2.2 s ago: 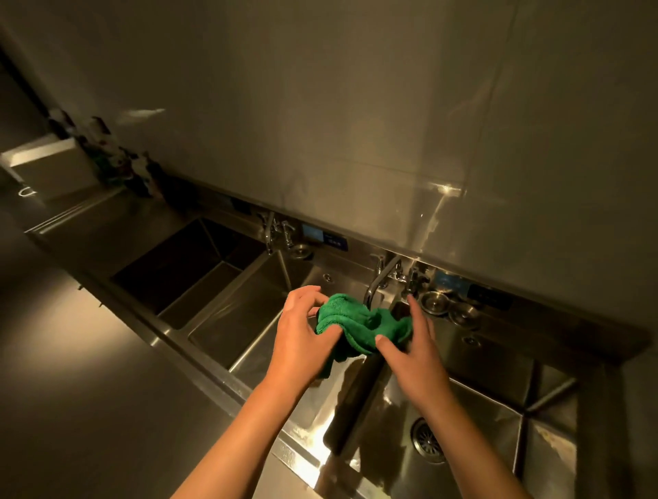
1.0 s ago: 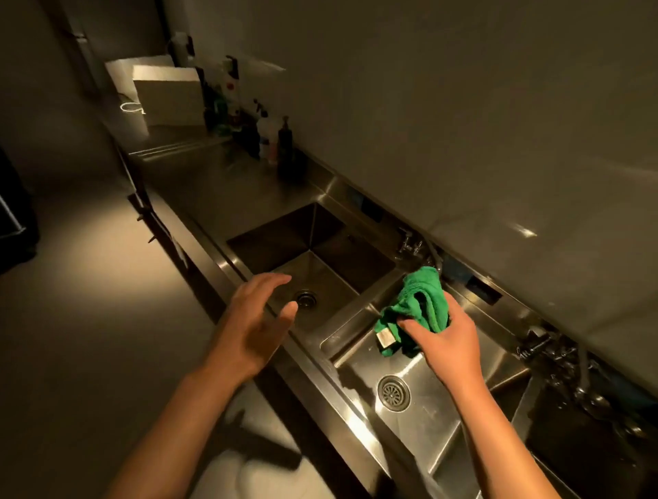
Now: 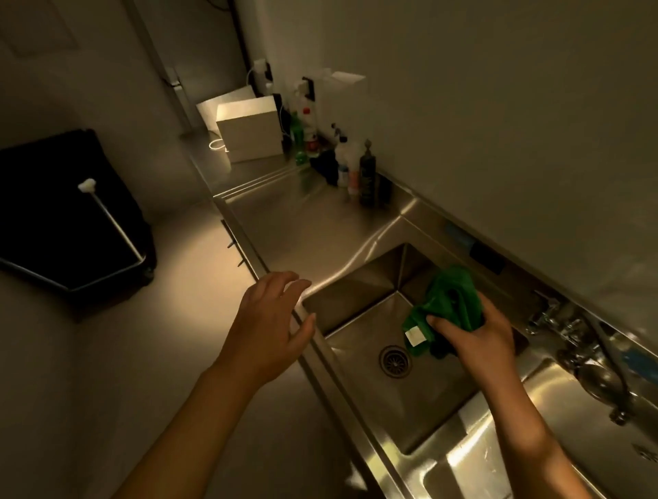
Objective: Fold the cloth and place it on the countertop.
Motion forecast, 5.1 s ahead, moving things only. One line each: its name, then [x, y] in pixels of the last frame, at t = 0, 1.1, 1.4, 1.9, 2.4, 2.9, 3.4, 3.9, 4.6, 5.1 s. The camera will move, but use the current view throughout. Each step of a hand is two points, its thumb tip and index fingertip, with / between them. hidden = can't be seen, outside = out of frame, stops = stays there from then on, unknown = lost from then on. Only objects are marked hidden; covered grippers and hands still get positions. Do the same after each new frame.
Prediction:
green cloth: [447, 309] [305, 234] [314, 224] [319, 209] [318, 207] [294, 198] [300, 199] [307, 207] stops
left hand: [313, 315]/[307, 285] [258, 228]/[270, 212] [270, 220]/[283, 207] [306, 223]/[317, 204] [307, 189]/[308, 186] [308, 183]/[308, 183] [298, 168]/[303, 171] [296, 175]/[300, 177] [301, 179]/[304, 177] [312, 213]/[323, 205]
right hand: [428, 321]/[450, 288] [297, 242]/[314, 220] [307, 228]/[322, 212] [311, 204]/[323, 199] [312, 216]/[332, 211] [327, 238]/[328, 232] [311, 224]/[311, 219] [337, 232]/[338, 228] [322, 226]/[329, 228] [305, 207]/[317, 190]

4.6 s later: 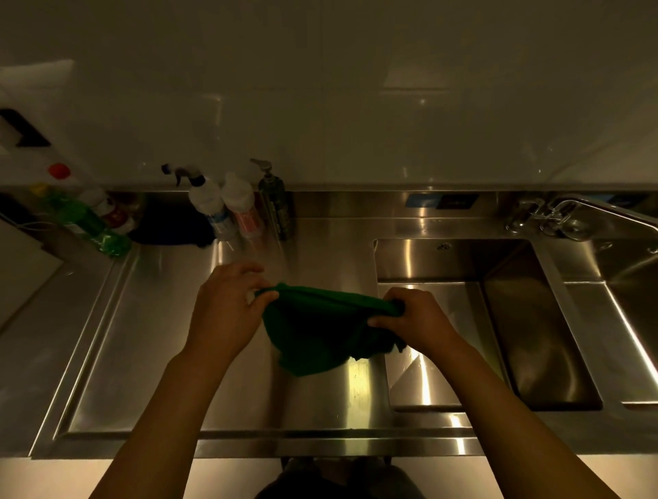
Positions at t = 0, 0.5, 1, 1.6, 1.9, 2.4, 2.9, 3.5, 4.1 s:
green cloth: [327, 326] [342, 328] [337, 309] [323, 317] [326, 321] [331, 329] [303, 329] [306, 355] [319, 362]
left hand: [273, 292]/[272, 285] [346, 320]/[335, 296] [342, 287]/[333, 285] [288, 303]/[291, 294] [334, 328]/[315, 274] [318, 316]/[307, 312] [268, 291]/[266, 289] [215, 365]/[221, 349] [250, 335]/[251, 328]
right hand: [370, 321]/[382, 315] [349, 326]/[336, 289] [365, 313]/[361, 294] [358, 295]/[353, 298] [337, 303]/[338, 305] [352, 326]/[348, 314] [379, 331]/[373, 327] [403, 343]/[397, 338] [384, 314]/[383, 310]

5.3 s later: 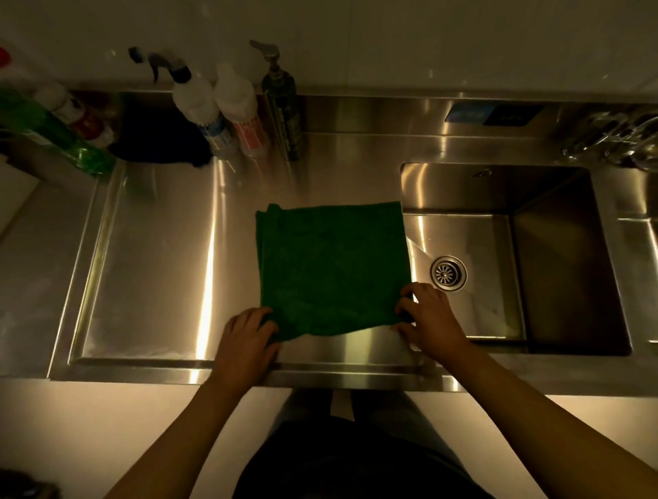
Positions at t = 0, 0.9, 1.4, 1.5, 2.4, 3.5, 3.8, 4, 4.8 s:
green cloth: [333, 270] [333, 276] [331, 287] [332, 285] [335, 284] [333, 285] [331, 276] stops
left hand: [276, 350]/[273, 337] [265, 339]/[256, 331] [244, 359]/[239, 356] [249, 358]/[243, 358] [266, 330]/[263, 322] [263, 223]/[262, 223] [250, 202]/[252, 205] [248, 215]/[253, 212] [269, 311]/[263, 305]
right hand: [397, 333]/[400, 315] [403, 323]/[416, 318] [415, 330]/[421, 339] [412, 331]/[419, 339] [416, 338]/[421, 344] [384, 234]/[381, 222] [384, 237]/[383, 222] [385, 238]/[383, 222] [400, 322]/[409, 315]

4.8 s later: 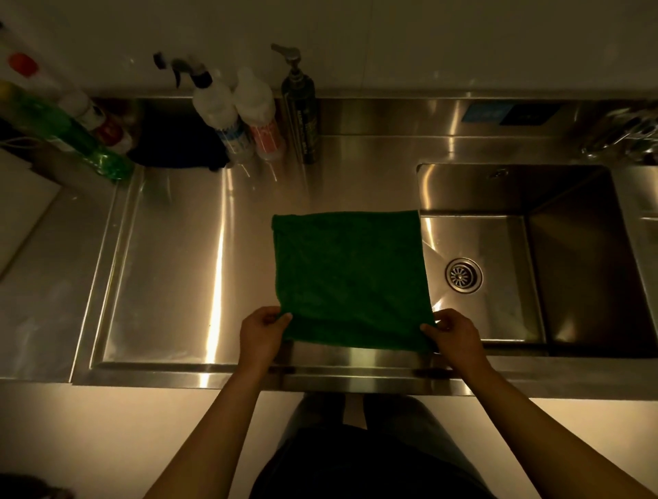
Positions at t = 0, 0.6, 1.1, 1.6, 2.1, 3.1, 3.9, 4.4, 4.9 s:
green cloth: [352, 279] [352, 279] [351, 284] [352, 290] [353, 289] [348, 246] [346, 246] [338, 294] [331, 292]
left hand: [289, 315]/[282, 310] [297, 315]/[301, 309] [271, 329]/[266, 334] [280, 360]/[293, 356] [273, 371]/[286, 352] [269, 232]/[267, 231] [277, 283]/[281, 276] [260, 315]/[266, 309] [382, 357]/[384, 335]
right hand: [421, 326]/[430, 319] [423, 338]/[429, 323] [428, 332]/[432, 326] [439, 345]/[433, 342] [436, 350]/[433, 331] [421, 210]/[422, 211] [418, 265]/[429, 259] [402, 339]/[411, 338] [409, 294]/[418, 290]

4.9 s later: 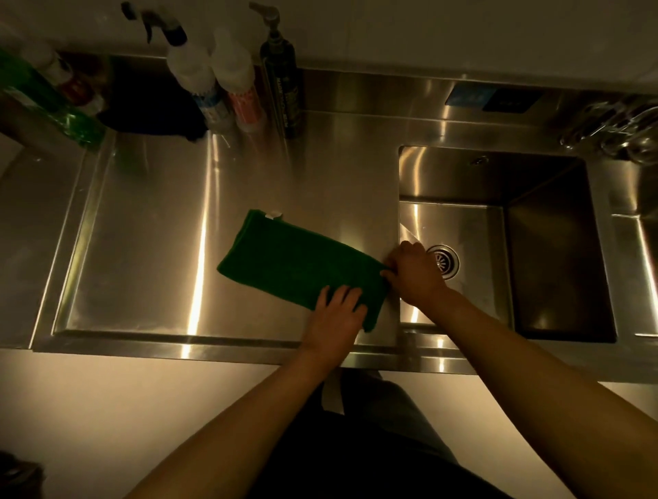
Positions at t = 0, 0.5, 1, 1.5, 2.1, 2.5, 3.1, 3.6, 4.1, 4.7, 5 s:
green cloth: [305, 268] [308, 275] [309, 280] [308, 280] [284, 266] [273, 256] [274, 258] [274, 262] [182, 237] [144, 142] [141, 112]
left hand: [353, 333]/[357, 312] [356, 342]/[355, 331] [367, 363]/[356, 341] [359, 362]/[353, 344] [273, 296]/[272, 294] [218, 262]/[214, 258] [254, 263]/[231, 249] [231, 251]/[228, 249] [143, 216]/[147, 204] [101, 110]/[107, 102] [96, 81]/[103, 74]
right hand: [383, 272]/[392, 269] [388, 298]/[396, 294] [396, 312]/[383, 302] [392, 300]/[384, 289] [324, 237]/[322, 229] [268, 204]/[266, 198] [296, 243]/[288, 230] [274, 238]/[254, 206] [185, 212]/[185, 199] [165, 128]/[152, 112] [163, 96]/[148, 71]

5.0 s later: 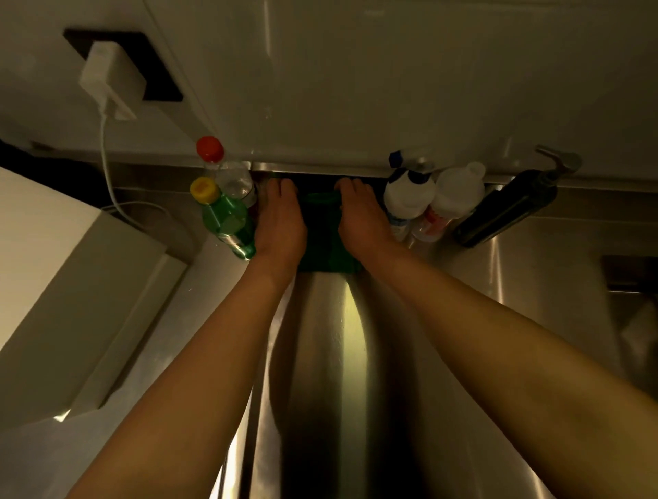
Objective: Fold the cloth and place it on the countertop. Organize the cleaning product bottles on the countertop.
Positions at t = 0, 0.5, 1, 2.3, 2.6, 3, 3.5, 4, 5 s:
white spray bottle with blue label: [408, 197] [408, 197] [408, 197] [408, 197] [408, 197] [405, 195] [407, 197] [406, 219] [285, 265]
dark pump bottle: [511, 203] [511, 203] [511, 203] [511, 203] [511, 203] [515, 203] [515, 203] [511, 205] [489, 242]
left hand: [287, 206]/[291, 197] [315, 243]/[311, 208] [324, 260]/[319, 231] [476, 255]/[467, 216] [413, 236]/[387, 207] [426, 209]/[396, 167] [429, 215]/[398, 170] [434, 233]/[393, 183] [305, 282]/[261, 249]
right hand: [355, 218]/[339, 190] [339, 245]/[338, 209] [356, 261]/[358, 227] [641, 250]/outside [541, 230]/[579, 181] [507, 217]/[550, 174] [515, 213]/[550, 175] [511, 231]/[560, 189] [494, 251]/[526, 220]

